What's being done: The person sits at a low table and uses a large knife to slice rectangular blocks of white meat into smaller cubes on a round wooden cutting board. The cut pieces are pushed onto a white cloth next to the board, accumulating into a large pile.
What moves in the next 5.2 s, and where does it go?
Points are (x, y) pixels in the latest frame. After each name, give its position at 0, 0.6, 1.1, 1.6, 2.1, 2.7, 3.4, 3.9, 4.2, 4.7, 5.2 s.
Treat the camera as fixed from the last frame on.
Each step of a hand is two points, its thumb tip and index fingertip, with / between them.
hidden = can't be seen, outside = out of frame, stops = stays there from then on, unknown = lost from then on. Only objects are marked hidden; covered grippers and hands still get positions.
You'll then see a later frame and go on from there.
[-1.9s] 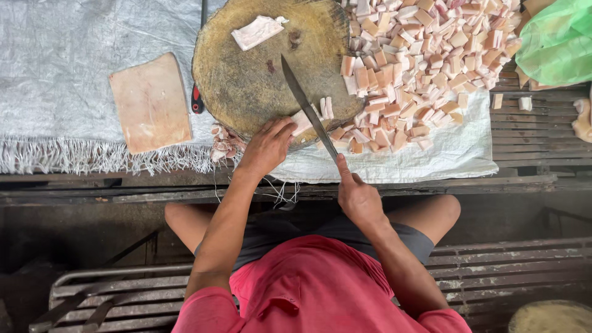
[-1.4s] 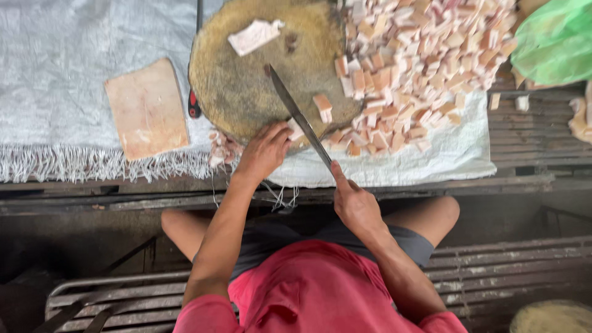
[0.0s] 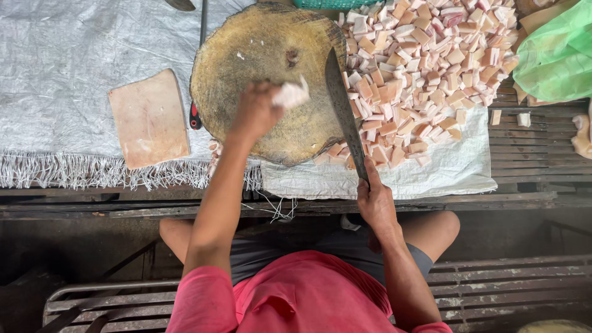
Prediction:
large knife: (352, 137) (316, 141) (313, 138) (302, 150) (307, 165) (423, 120) (224, 138) (200, 145) (186, 146) (209, 132) (266, 117)
ragged strip of white meat: (290, 94) (300, 140) (298, 143) (291, 147) hidden hidden hidden hidden hidden hidden hidden
large slab of pork skin: (149, 119) (149, 119) (149, 119) (149, 119) (149, 119) (149, 119) (149, 119) (148, 116) (149, 114) (120, 120) (131, 117)
small tan piece of pork skin: hidden hidden hidden hidden (274, 142) (257, 111) (234, 70) stops
left hand: (284, 113)/(282, 92) (283, 159)/(286, 146) (279, 155)/(288, 145) (282, 155)/(285, 149) (282, 153)/(276, 134) (392, 123)/(389, 91) (191, 152)/(162, 147) (165, 147)/(127, 156) (159, 141)/(139, 151) (96, 135)/(90, 141) (197, 122)/(185, 107)
right hand: (363, 183)/(370, 158) (348, 199)/(349, 172) (342, 201)/(343, 175) (338, 207)/(334, 179) (338, 209)/(337, 183) (419, 162)/(435, 137) (249, 171)/(241, 142) (222, 171)/(214, 146) (204, 166)/(196, 140) (227, 161)/(221, 132) (281, 163)/(286, 126)

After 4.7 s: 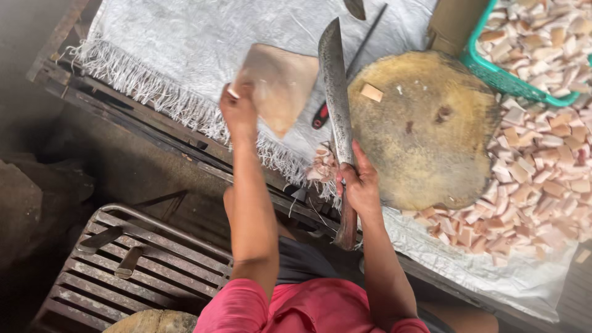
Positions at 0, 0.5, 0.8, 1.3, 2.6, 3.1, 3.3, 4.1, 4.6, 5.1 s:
large knife: (342, 134) (410, 152) (485, 237) (440, 211) (431, 196) (428, 193) (428, 208) (451, 230) (458, 201) outside
large slab of pork skin: (276, 85) (331, 105) (441, 172) (432, 168) (420, 181) (402, 190) (389, 187) (393, 136) stops
rectangular half slab of pork skin: hidden hidden hidden hidden hidden (460, 183) (460, 183) (448, 171) (424, 179) (437, 181)
left hand: (248, 86)/(235, 86) (365, 131)/(361, 113) (402, 195)/(417, 194) (390, 182)/(366, 156) (387, 195)/(365, 156) (388, 203)/(370, 163) (375, 184)/(353, 144) (439, 160)/(431, 140) (406, 177)/(392, 163) (414, 180)/(400, 170)
right hand: (344, 168)/(352, 140) (398, 200)/(421, 170) (458, 274)/(492, 255) (435, 267)/(451, 247) (430, 257)/(444, 237) (430, 256)/(447, 233) (426, 259)/(444, 234) (438, 261)/(453, 241) (443, 259)/(468, 239) (521, 293)/(574, 294)

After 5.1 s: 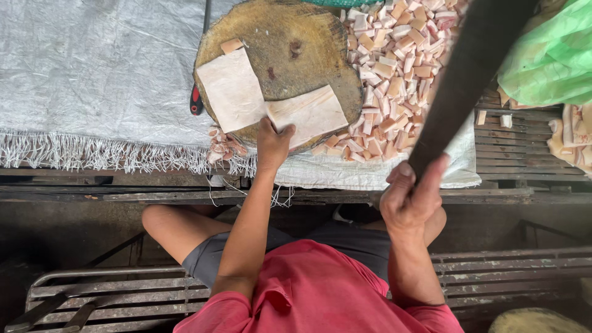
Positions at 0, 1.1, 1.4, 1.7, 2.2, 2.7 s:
large knife: (458, 93) (347, 137) (353, 140) (328, 129) (346, 123) (313, 98)
left hand: (292, 125)/(280, 123) (290, 120)/(282, 119) (300, 127)/(291, 126) (302, 129)/(287, 128) (305, 129)/(290, 126) (306, 133)/(299, 122)
right hand: (394, 169)/(415, 146) (362, 189)/(367, 162) (361, 193)/(370, 167) (345, 183)/(348, 155) (354, 178)/(355, 151) (331, 158)/(334, 130)

